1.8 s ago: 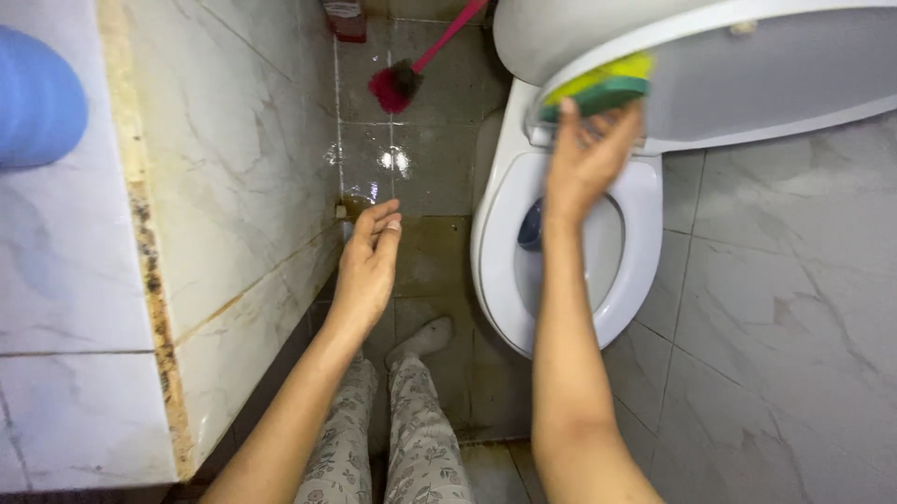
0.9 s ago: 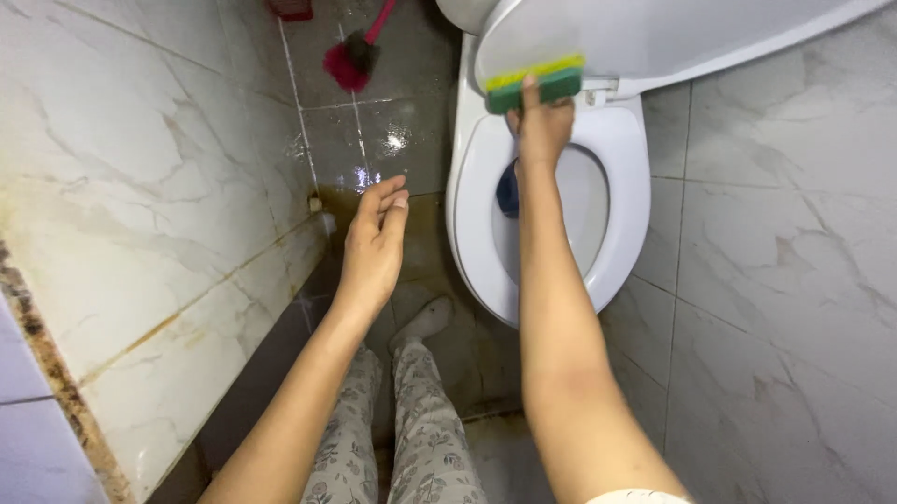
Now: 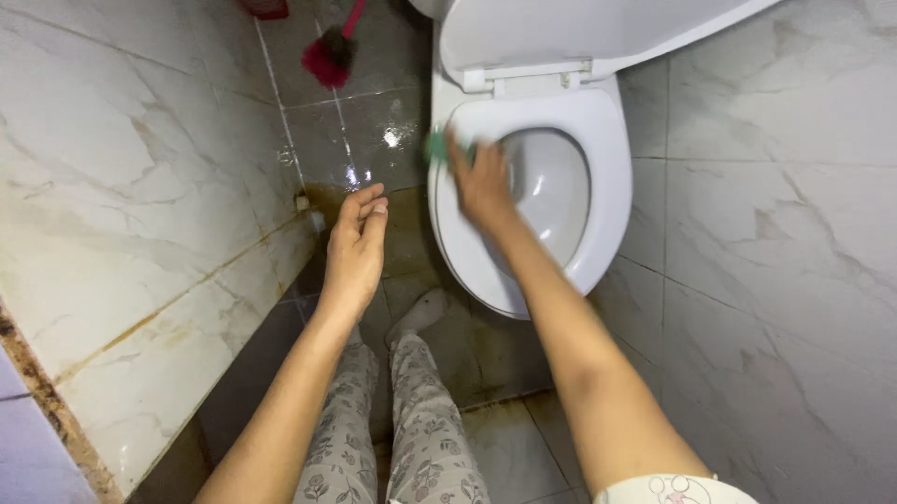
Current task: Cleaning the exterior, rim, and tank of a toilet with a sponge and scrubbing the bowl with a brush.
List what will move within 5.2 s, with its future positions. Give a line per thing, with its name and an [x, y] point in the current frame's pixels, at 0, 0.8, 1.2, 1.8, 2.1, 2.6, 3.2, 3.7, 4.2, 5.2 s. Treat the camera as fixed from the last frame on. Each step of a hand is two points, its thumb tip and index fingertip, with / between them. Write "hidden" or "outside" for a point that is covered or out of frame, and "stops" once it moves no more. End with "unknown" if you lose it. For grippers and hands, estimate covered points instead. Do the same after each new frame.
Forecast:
green and yellow scrub brush: [451, 148] [447, 260] [509, 274] [491, 288] [489, 310] [490, 301] [469, 282] [456, 273] [620, 229] [602, 76]
left hand: [378, 207]/[378, 188] [429, 231]/[428, 212] [436, 240]/[434, 222] [462, 261]/[459, 244] [464, 261]/[460, 243] [459, 260]/[455, 243] [458, 262]/[456, 244] [467, 261]/[465, 243] [480, 254]/[475, 237] [495, 198]/[487, 185]
right hand: [473, 185]/[448, 138] [465, 273]/[444, 237] [514, 262]/[505, 273] [495, 288]/[493, 292] [475, 311]/[496, 307] [474, 303]/[512, 295] [470, 289]/[491, 286] [442, 287]/[469, 256] [599, 240]/[622, 226] [581, 109]/[601, 69]

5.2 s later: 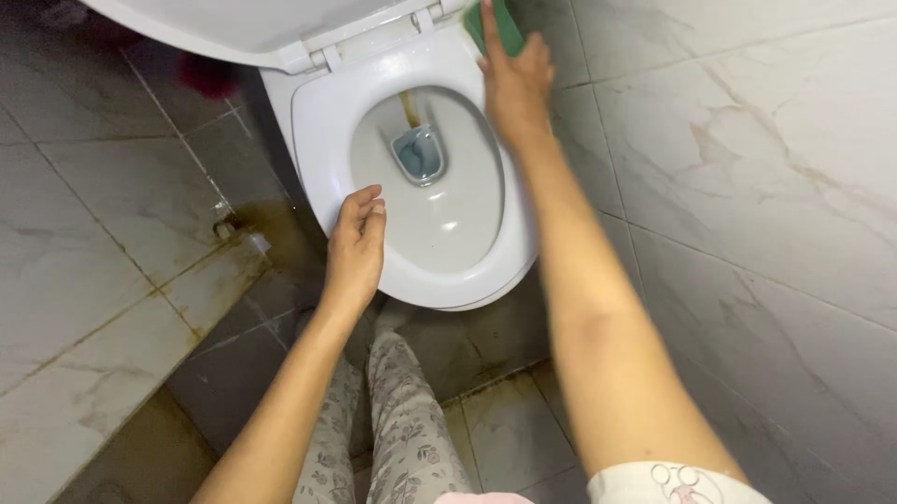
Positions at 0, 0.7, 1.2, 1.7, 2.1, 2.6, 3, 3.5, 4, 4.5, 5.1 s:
green and yellow scrub brush: [492, 28] [334, 130] [395, 235] [576, 262] [551, 247] [566, 253] [664, 184] outside outside outside outside
white toilet seat: [421, 175] [421, 175] [421, 175] [421, 175] [442, 182] [444, 184] [435, 170] outside outside outside outside
left hand: [378, 206]/[376, 189] [309, 217]/[310, 200] [311, 248]/[310, 231] [373, 271]/[354, 246] [398, 264]/[339, 236] [392, 266]/[362, 230] [315, 227]/[321, 191] outside/[191, 34] outside outside outside
right hand: [483, 72]/[485, 20] [333, 122]/[358, 108] [406, 264]/[364, 237] [568, 266]/[586, 271] [538, 249]/[580, 248] [554, 257]/[597, 260] [628, 207]/[711, 177] outside outside outside unknown

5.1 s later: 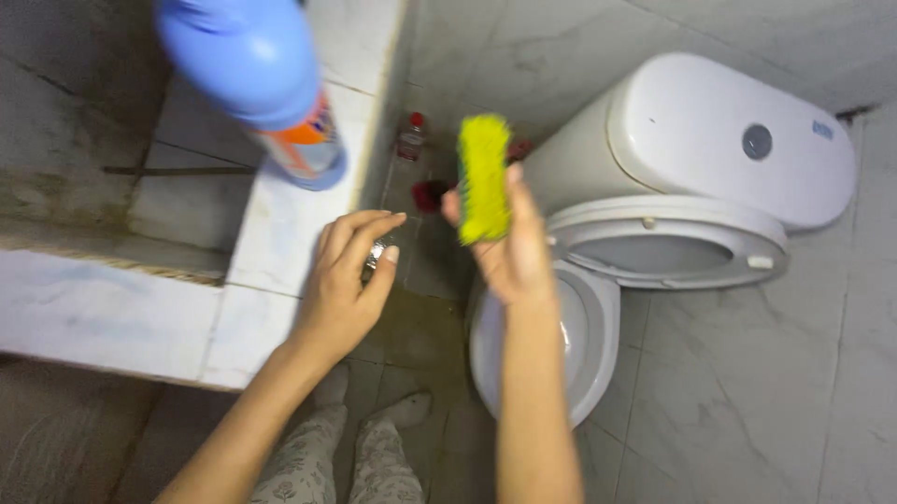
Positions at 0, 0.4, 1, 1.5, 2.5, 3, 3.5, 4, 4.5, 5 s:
green and yellow scrub brush: [484, 179] [299, 267] [284, 331] stops
pink toilet brush: [437, 193] [437, 193] [437, 193] [437, 193] [437, 193] [471, 153] [490, 231] [545, 338] [524, 373] [515, 405]
left hand: [387, 255]/[394, 218] [218, 272]/[221, 230] [73, 286]/[76, 244] [388, 230]/[395, 200] [463, 125]/[454, 115] [427, 170]/[419, 175] [466, 237]/[469, 245] [513, 329]/[501, 315] [482, 355]/[487, 351] [450, 368]/[450, 360]
right hand: [520, 169]/[477, 169] [323, 256]/[317, 259] [205, 288]/[231, 269] [422, 231]/[419, 223] [486, 130]/[495, 116] [474, 136]/[477, 125] [483, 264]/[505, 242] [514, 417]/[537, 378] [474, 413]/[498, 385] [472, 429]/[478, 401]

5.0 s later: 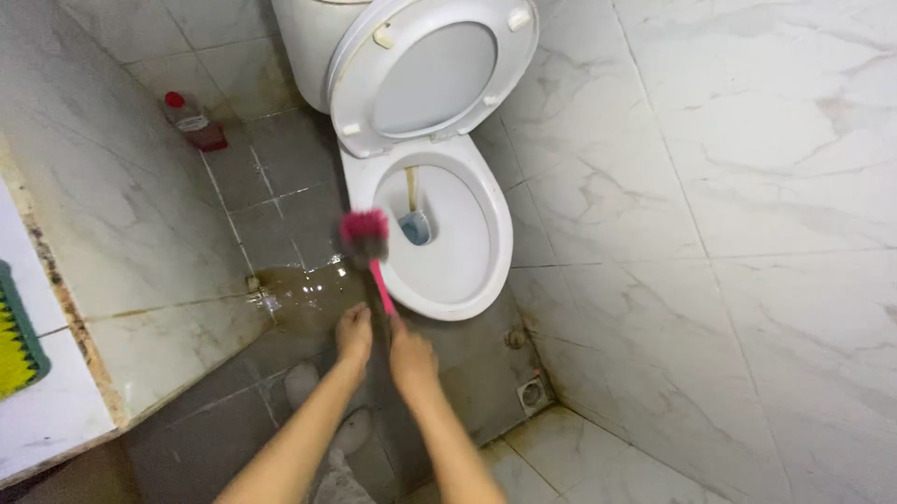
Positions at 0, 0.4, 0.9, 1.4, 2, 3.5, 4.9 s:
pink toilet brush: [377, 277] [381, 283] [376, 270] [370, 221] [343, 193] [429, 203] [407, 246]
left hand: [365, 307]/[367, 302] [349, 271]/[349, 260] [341, 292]/[342, 281] [333, 300]/[335, 289] [335, 297]/[337, 286] [359, 296]/[361, 284] [341, 298]/[343, 285]
right hand: [399, 334]/[394, 310] [394, 317]/[397, 306] [396, 306]/[397, 291] [406, 255]/[404, 239] [380, 237]/[380, 225] [419, 245]/[424, 237] [405, 307]/[410, 287]

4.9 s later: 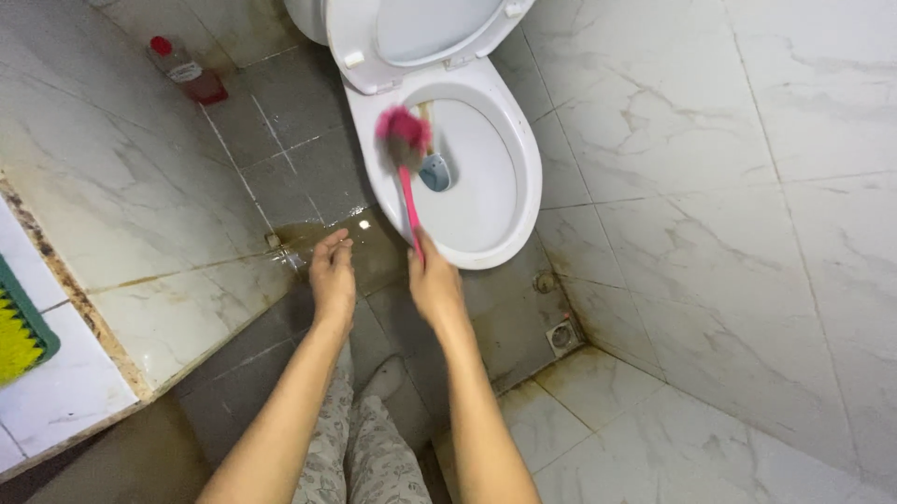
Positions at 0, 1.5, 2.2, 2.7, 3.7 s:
pink toilet brush: [406, 182] [492, 306] [510, 290] [531, 275] [531, 263]
left hand: [345, 247]/[347, 232] [457, 269]/[455, 260] [485, 278]/[483, 264] [486, 273]/[484, 259] [492, 275]/[490, 262]
right hand: [413, 252]/[418, 229] [496, 369]/[491, 340] [491, 358]/[494, 338] [506, 339]/[514, 319] [507, 324]/[515, 306]

